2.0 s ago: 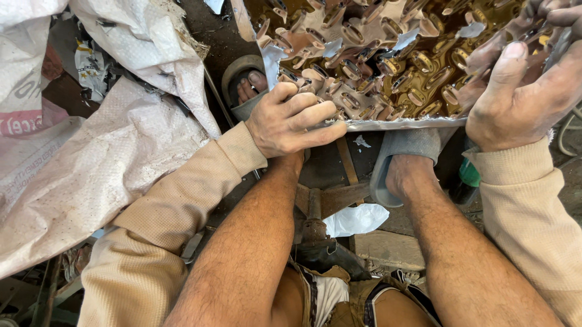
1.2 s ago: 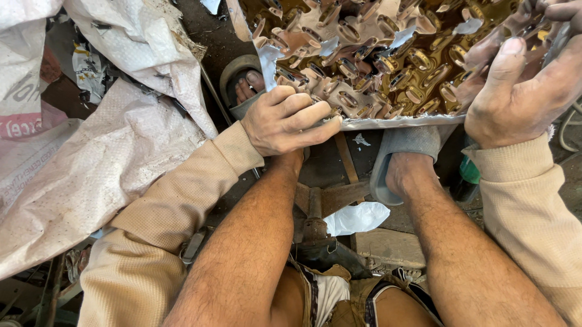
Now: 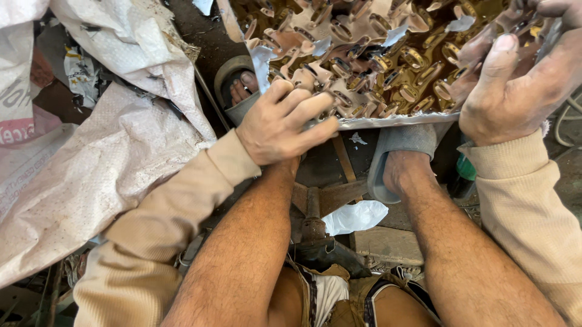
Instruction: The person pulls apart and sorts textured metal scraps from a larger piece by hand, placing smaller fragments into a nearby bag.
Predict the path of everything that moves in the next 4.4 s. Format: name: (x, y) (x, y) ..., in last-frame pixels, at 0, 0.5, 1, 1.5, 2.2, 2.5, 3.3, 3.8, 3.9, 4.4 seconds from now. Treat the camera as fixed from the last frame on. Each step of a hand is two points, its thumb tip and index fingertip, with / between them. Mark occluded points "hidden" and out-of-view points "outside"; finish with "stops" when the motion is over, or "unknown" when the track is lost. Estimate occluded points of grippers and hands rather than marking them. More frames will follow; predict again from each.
left hand: (324, 116)/(336, 124) (371, 105)/(406, 116) (378, 107)/(400, 116) (374, 110)/(404, 116) (377, 107)/(402, 117) (377, 113)/(395, 118) (368, 108)/(405, 116) (375, 114)/(393, 119) (375, 115)/(386, 118) (374, 113)/(400, 118)
right hand: (514, 37)/(540, 8) (520, 37)/(544, 12) (523, 36)/(549, 10) (521, 37)/(550, 11) (519, 37)/(549, 8) (523, 34)/(549, 9) (520, 36)/(557, 8) (521, 35)/(559, 8) (522, 35)/(560, 6) (521, 36)/(563, 4)

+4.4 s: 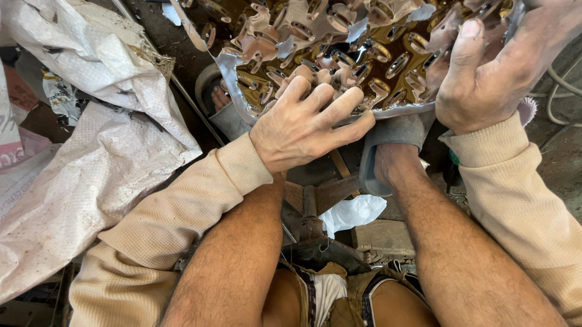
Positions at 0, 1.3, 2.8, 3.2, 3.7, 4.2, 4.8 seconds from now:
gold embossed metal sheet: (349, 45) (349, 47) (352, 47) (358, 50) (340, 36) (344, 35) (346, 34)
left hand: (342, 113)/(368, 116) (338, 107)/(383, 114) (332, 120)/(370, 104) (322, 173)/(341, 130) (239, 108)/(234, 74) (236, 81)/(242, 97) (238, 85)/(246, 93)
right hand: (475, 24)/outside (472, 26)/outside (478, 24)/outside (487, 27)/outside (466, 40)/(480, 11) (469, 31)/(482, 13) (473, 35)/(484, 12)

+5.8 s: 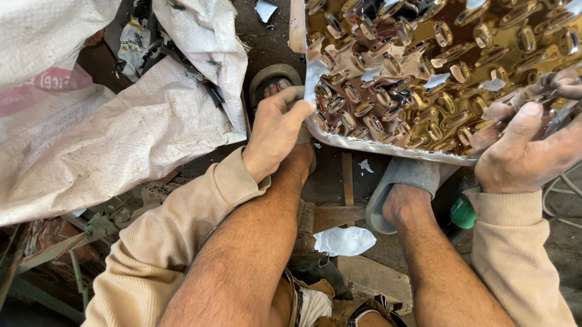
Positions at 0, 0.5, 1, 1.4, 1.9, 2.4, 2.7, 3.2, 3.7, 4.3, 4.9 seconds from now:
gold embossed metal sheet: (432, 74) (434, 75) (433, 75) (432, 76) (433, 76) (436, 77) (435, 78) (436, 82) (435, 82) (436, 83) (442, 84)
left hand: (311, 107)/(323, 98) (315, 107)/(324, 101) (316, 114)/(323, 95) (317, 110)/(323, 99) (329, 133)/(320, 87) (331, 132)/(312, 65) (356, 140)/(301, 56) (359, 139)/(302, 56) (347, 134)/(302, 55) (345, 131)/(304, 54) (350, 120)/(358, 118)
right hand: (539, 108)/(553, 93) (539, 108)/(551, 96) (538, 108)/(552, 93) (537, 109)/(551, 95) (541, 110)/(554, 95) (545, 113)/(558, 98) (544, 110)/(558, 95) (543, 110)/(557, 93) (542, 109)/(557, 92) (545, 108)/(559, 95) (567, 111)/(570, 93)

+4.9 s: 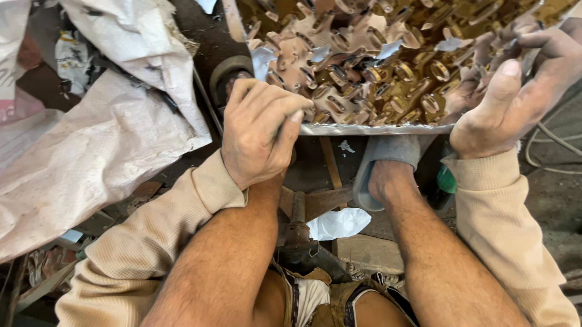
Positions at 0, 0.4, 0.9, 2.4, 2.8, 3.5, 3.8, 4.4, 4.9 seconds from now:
left hand: (298, 110)/(308, 105) (368, 120)/(415, 102) (391, 125)/(425, 116) (383, 123)/(414, 124) (391, 113)/(432, 72) (390, 132)/(426, 67) stops
right hand: (518, 66)/(523, 45) (527, 113)/(548, 82) (497, 107)/(533, 73) (509, 105)/(531, 74) (545, 80)/(540, 72) (547, 61)/(547, 61) (521, 78)/(522, 56) (508, 113)/(504, 77) (503, 110)/(504, 80)

